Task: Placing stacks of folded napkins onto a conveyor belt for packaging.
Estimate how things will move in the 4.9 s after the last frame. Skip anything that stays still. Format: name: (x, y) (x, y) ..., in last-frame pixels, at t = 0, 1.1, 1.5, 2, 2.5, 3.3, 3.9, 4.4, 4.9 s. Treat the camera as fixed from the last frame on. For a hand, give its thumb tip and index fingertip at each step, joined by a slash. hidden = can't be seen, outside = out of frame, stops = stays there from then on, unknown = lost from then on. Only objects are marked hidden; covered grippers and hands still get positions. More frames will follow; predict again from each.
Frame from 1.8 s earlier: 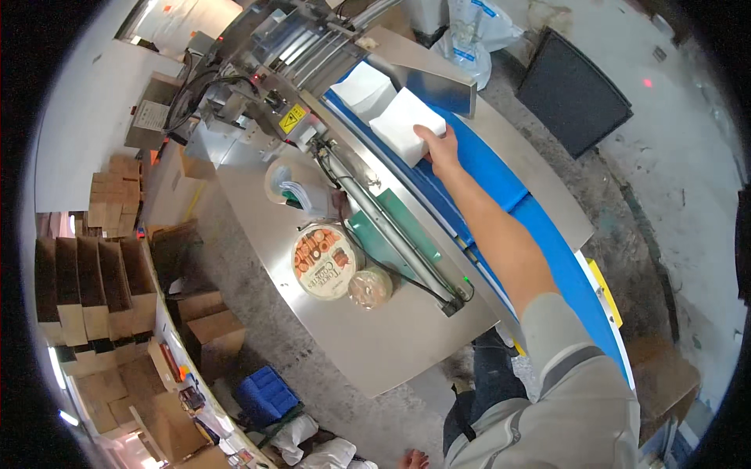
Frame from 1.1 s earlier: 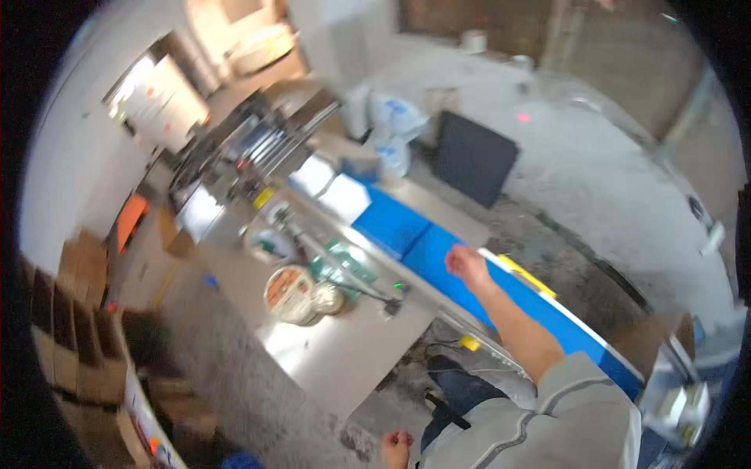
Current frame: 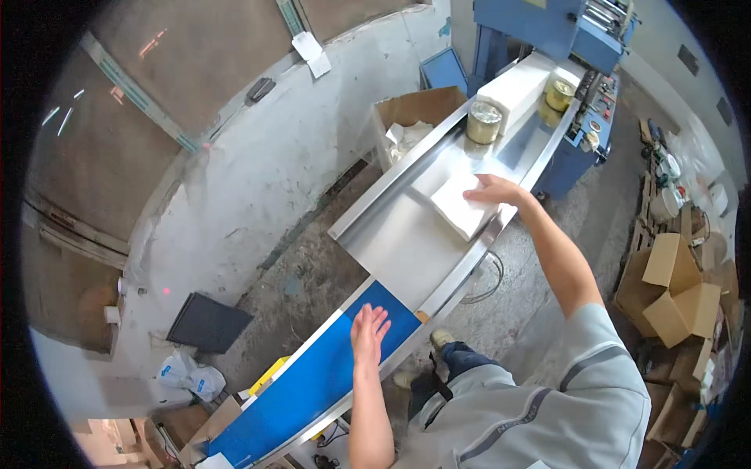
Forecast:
white napkin stack: (462, 204) (422, 226) (399, 238) (378, 274) (303, 401) outside (229, 464) stops
left hand: (371, 308)/(377, 304) (388, 234)/(390, 233) (383, 233)/(388, 230) (337, 289)/(357, 260) (321, 408)/(307, 394) outside outside outside outside
right hand: (472, 192)/(478, 177) (439, 195)/(421, 205) (403, 221)/(395, 225) (398, 233)/(400, 210) (315, 370)/(321, 339) (226, 451)/(228, 440) (234, 455)/(238, 438) (233, 436)/(236, 431) (346, 435)/(346, 425)

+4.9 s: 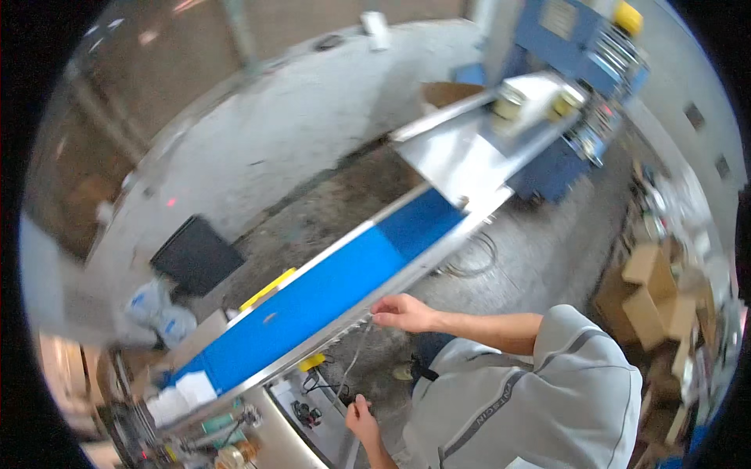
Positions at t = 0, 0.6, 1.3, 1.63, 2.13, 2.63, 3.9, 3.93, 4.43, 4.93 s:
clear plastic bag: hidden (507, 182) (507, 182) hidden hidden hidden (537, 174) stops
left hand: (363, 397)/(370, 407) (499, 285)/(498, 291) (542, 235)/(539, 242) (532, 218)/(529, 225) (539, 232)/(542, 239) (558, 240)/(556, 246) (558, 259)/(557, 267) (558, 260)/(558, 268) (559, 249)/(557, 259) (548, 249)/(545, 259)
right hand: (381, 319)/(378, 313) (549, 274)/(544, 272) (571, 241)/(566, 243) (560, 218)/(557, 221) (516, 166)/(509, 168) (533, 158)/(529, 159) (539, 164)/(539, 172) (540, 164)/(540, 172) (554, 162)/(551, 177) (558, 193)/(558, 197)

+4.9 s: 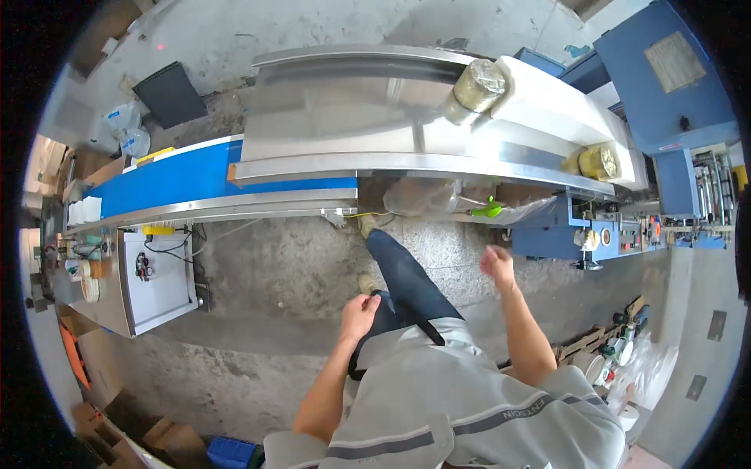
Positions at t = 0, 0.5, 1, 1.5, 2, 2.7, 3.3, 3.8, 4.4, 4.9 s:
spray bottle with green trigger: (472, 210) (473, 210) (462, 204) (452, 202) (450, 195) (446, 186) stops
left hand: (381, 297)/(376, 302) (377, 300)/(371, 306) (423, 276)/(414, 282) (422, 287)/(413, 294) (406, 298)/(401, 305) (384, 304)/(378, 309) (359, 315)/(356, 321) (372, 305)/(367, 311) (380, 297)/(375, 303) (385, 303)/(388, 307)
right hand: (492, 247)/(489, 252) (494, 212)/(500, 212) (485, 194)/(480, 201) (469, 192)/(462, 196) (463, 162)/(459, 161) (460, 182)/(460, 189) (452, 282)/(455, 281) (454, 270)/(456, 270) (452, 270)/(455, 273) (366, 255)/(366, 247)

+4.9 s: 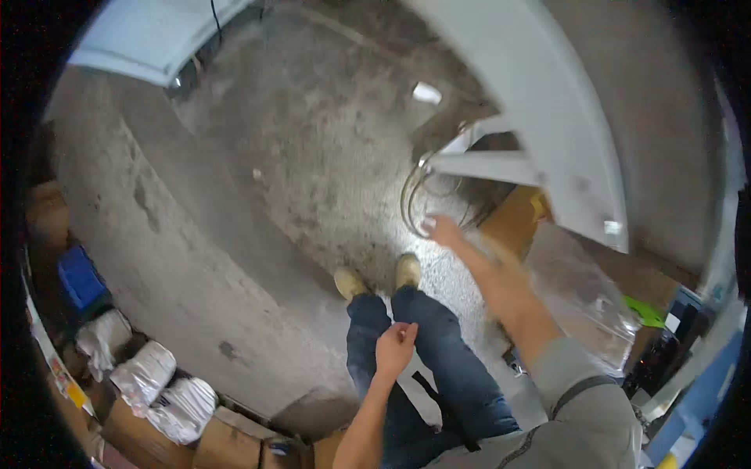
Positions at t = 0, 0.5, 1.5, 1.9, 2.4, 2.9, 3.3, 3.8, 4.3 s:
coiled cable: (434, 199) (431, 206) (446, 202) (500, 183) hidden hidden hidden hidden hidden
pale tape-wrapped cylindrical weight: (726, 283) (726, 283) (726, 283) (726, 283) (726, 283) (726, 283) (726, 283) (726, 283) (724, 327)
left hand: (418, 329)/(412, 333) (426, 313)/(426, 317) (431, 315)/(430, 318) (436, 316)/(433, 320) (479, 363)/(499, 365) unknown
right hand: (423, 228)/(429, 218) (427, 193)/(425, 186) (437, 231)/(435, 231) (479, 225)/(479, 222) (468, 422)/(482, 388) (643, 419)/(631, 416) unknown

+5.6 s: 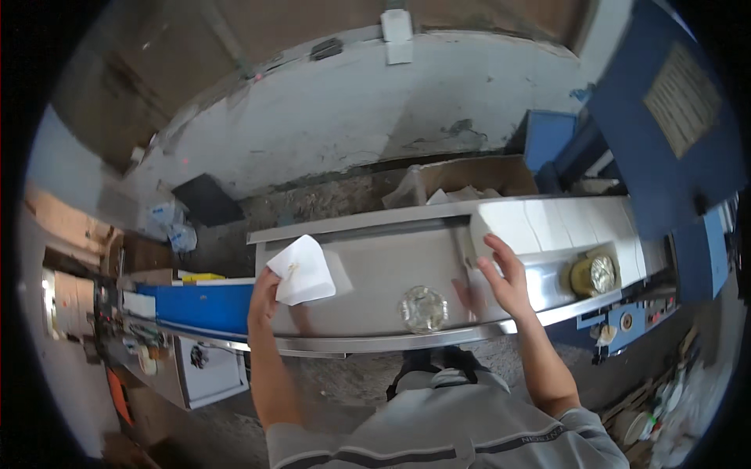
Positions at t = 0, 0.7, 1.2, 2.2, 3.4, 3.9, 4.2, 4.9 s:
pale tape-wrapped cylindrical weight: (424, 310) (478, 297) (536, 289) (534, 287) (538, 288) (531, 289) (536, 288) (548, 287)
white napkin stack with gold logo: (302, 271) (283, 277) stops
white napkin stack with gold logo: (499, 230) (483, 230) (460, 241) (474, 233) (390, 258) (349, 273) (332, 272) (332, 272)
left hand: (284, 277)/(287, 260) (474, 210)/(445, 199) (428, 219)/(434, 236) (464, 219)/(458, 221) (372, 261)/(365, 237) (402, 283)/(397, 269) (452, 258)/(433, 244) (547, 224)/(511, 189)
right hand: (484, 263)/(488, 240) (474, 325)/(470, 283) (539, 307)/(545, 268) (479, 307)/(472, 289) (531, 271)/(529, 244) (528, 274)/(529, 247) (544, 292)/(544, 265) (576, 292)/(575, 270)

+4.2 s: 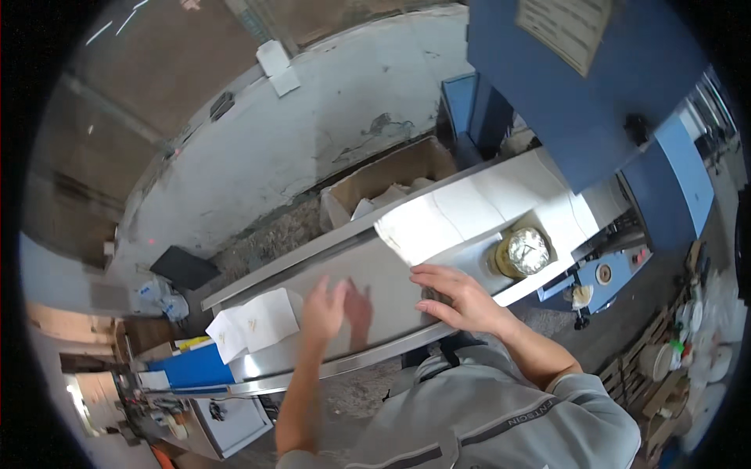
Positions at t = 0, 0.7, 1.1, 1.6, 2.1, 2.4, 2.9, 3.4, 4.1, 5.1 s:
pale tape-wrapped cylindrical weight: (428, 300) (449, 292) stops
white napkin stack with gold logo: (411, 232) (425, 223) (391, 242) (326, 294) (316, 292) (292, 298) (303, 288) stops
white napkin stack with gold logo: hidden (458, 215) (458, 215) (458, 215) (458, 215) (458, 215) (459, 215) (454, 219) (355, 268) (374, 260)
left hand: (346, 286)/(332, 274) (440, 218)/(392, 195) (372, 246)/(350, 222) (295, 294)/(276, 291) (306, 274)/(289, 258) (351, 296)/(343, 288) (469, 193)/(429, 177) (449, 203)/(430, 189) (405, 260)/(400, 251) (504, 179)/(477, 169)
right hand: (427, 307)/(421, 277) (474, 296)/(470, 270) (445, 270)/(441, 243) (456, 254)/(456, 229) (450, 258)/(452, 232) (445, 271)/(445, 239) (489, 286)/(480, 259) (500, 251)/(495, 224) (492, 241)/(490, 213) (523, 251)/(517, 225)

